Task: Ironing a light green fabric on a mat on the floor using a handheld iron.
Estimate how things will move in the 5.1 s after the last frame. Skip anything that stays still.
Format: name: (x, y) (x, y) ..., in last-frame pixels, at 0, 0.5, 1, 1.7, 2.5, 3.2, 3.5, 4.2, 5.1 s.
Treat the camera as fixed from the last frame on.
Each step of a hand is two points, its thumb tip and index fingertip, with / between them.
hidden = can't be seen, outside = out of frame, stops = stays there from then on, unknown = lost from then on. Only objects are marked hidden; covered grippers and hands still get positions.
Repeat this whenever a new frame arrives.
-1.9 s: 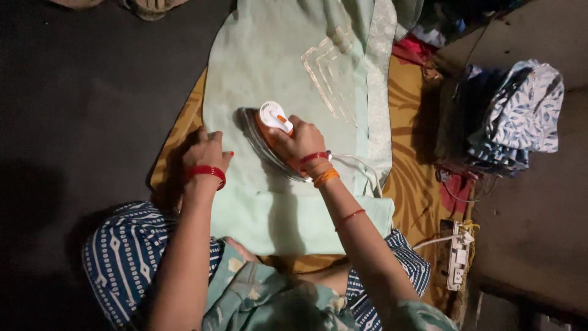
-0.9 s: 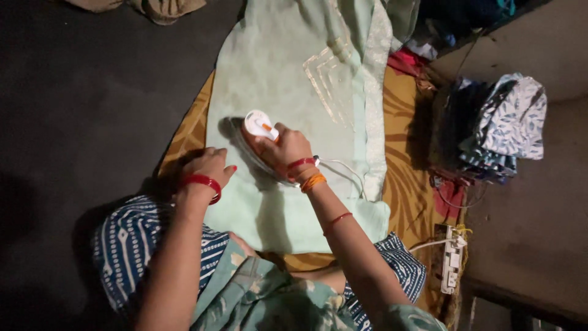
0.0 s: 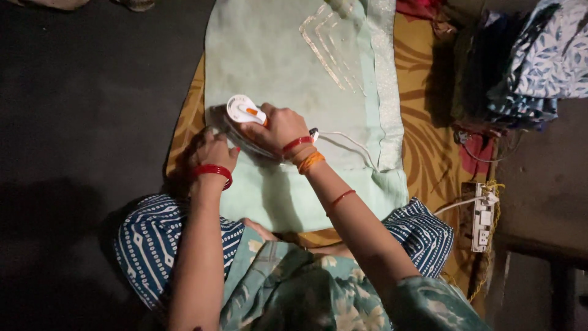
orange and white iron: (257, 129) (267, 118) (270, 106) (293, 123) (314, 113) (321, 85) (327, 106) (335, 82) (335, 75)
left hand: (236, 149)/(222, 139) (234, 150)/(224, 126) (245, 147)/(234, 119) (245, 149)/(236, 119) (245, 149)/(237, 119) (257, 151)/(241, 115) (252, 150)/(240, 116) stops
right hand: (242, 127)/(260, 115) (252, 105)/(274, 108) (255, 97)/(276, 95) (285, 114)/(305, 114) (309, 99)/(328, 102) (319, 65)/(335, 70) (325, 87)/(340, 95) (334, 59)/(347, 68) (334, 51)/(350, 59)

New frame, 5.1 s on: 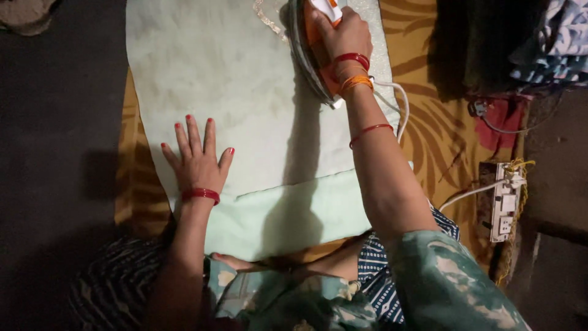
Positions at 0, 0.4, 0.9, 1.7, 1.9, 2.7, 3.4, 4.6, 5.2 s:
orange and white iron: (320, 46) (312, 75) (321, 74) (317, 75) (329, 74) (380, 69) (373, 64) (362, 55) (369, 48)
left hand: (231, 150)/(209, 120) (273, 131)/(250, 103) (283, 128)/(265, 102) (277, 125)/(261, 100) (276, 124)/(260, 100) (275, 123)/(258, 99) stops
right hand: (314, 15)/(337, 21) (308, 51)/(329, 55) (307, 61)/(325, 57) (300, 69)/(315, 53) (314, 73)/(333, 55) (377, 52)/(396, 47) (371, 44)/(386, 40) (357, 39)/(373, 36) (364, 27)/(378, 21)

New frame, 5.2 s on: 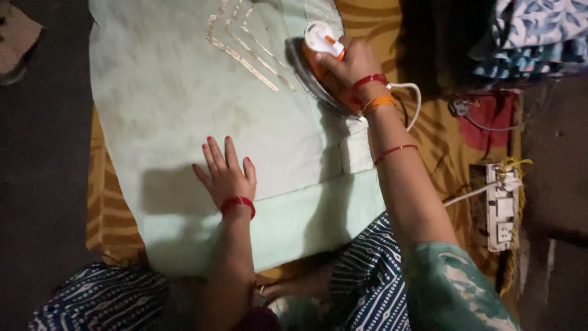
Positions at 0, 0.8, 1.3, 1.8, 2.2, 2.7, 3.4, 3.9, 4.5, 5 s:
orange and white iron: (329, 74) (326, 45) (334, 83) (350, 42) (367, 88) (448, 94) (453, 150) (452, 145) (449, 153) (449, 153)
light green fabric with silver trim: (230, 124) (230, 124) (230, 124) (230, 124) (230, 124) (230, 124) (230, 124) (230, 124) (230, 124) (246, 134)
left hand: (245, 160)/(226, 139) (246, 161)/(228, 140) (245, 161)/(227, 141) (248, 161)/(228, 138) (248, 160)/(229, 138) (241, 158)/(221, 136) (243, 161)/(225, 138) (246, 197)/(232, 170) (223, 223)/(219, 199) (209, 225)/(203, 217)
right hand: (319, 56)/(334, 47) (320, 23)/(339, 13) (328, 67)/(348, 63) (342, 17)/(364, 15) (356, 74)/(375, 69) (442, 111)/(452, 102) (421, 152)/(435, 145) (419, 135)/(439, 127) (435, 162)/(439, 162) (361, 181)/(353, 173)

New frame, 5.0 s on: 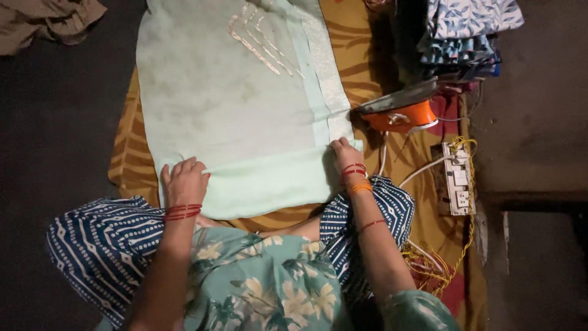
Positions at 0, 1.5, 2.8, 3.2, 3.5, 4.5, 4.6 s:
light green fabric with silver trim: (243, 109) (237, 101) (239, 118) (236, 126) (242, 130) (231, 123) (228, 124)
left hand: (206, 176)/(202, 169) (204, 172)/(217, 154) (183, 143)/(182, 135) (167, 104)/(156, 94) (161, 83)/(145, 71) (207, 93)/(193, 71) (190, 87)/(174, 68)
right hand: (337, 153)/(330, 145) (318, 159)/(309, 151) (308, 140)/(311, 137) (305, 80)/(314, 64) (296, 64)/(312, 47) (244, 105)/(245, 78) (250, 103)/(257, 78)

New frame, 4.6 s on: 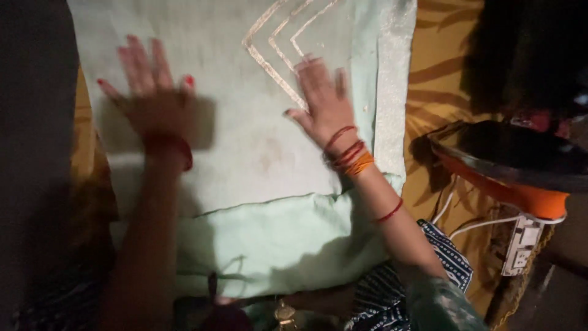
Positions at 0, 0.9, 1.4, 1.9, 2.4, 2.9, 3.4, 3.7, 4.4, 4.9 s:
light green fabric with silver trim: (250, 143) (273, 144) (274, 140) (258, 153) (258, 159) (258, 159) (258, 159) (258, 159) (258, 159) (276, 155)
left hand: (193, 82)/(164, 44) (158, 163)/(119, 156) (154, 118)/(150, 115) (123, 116)/(109, 116) (143, 100)/(106, 53) (174, 115)/(168, 111) (202, 135)/(178, 97) (202, 137)/(180, 98) (207, 189)/(196, 156) (194, 223)/(185, 206)
right hand: (285, 112)/(302, 67) (264, 184)/(273, 150) (215, 160)/(218, 122) (206, 169)/(209, 130) (208, 169)/(210, 131) (206, 172)/(209, 133) (235, 130)/(236, 89) (281, 91)/(296, 52) (343, 169)/(349, 145) (397, 193)/(390, 187)

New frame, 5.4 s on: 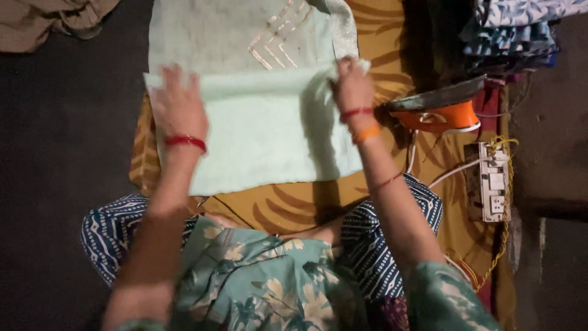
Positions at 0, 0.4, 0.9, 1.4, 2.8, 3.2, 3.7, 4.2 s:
light green fabric with silver trim: (254, 101) (262, 103) (262, 103) (264, 99) (247, 83) (249, 83) (256, 106) (256, 116)
left hand: (195, 98)/(192, 74) (235, 161)/(219, 135) (256, 196)/(256, 155) (198, 172)/(203, 163) (208, 143)/(213, 116) (162, 132)/(180, 114) (176, 181)/(190, 172) (228, 188)/(233, 164)
right hand: (333, 77)/(336, 62) (335, 143)/(353, 123) (319, 183)/(321, 148) (350, 152)/(347, 152) (331, 120)/(315, 98) (343, 120)/(331, 111) (355, 171)/(345, 161) (334, 180)/(329, 174)

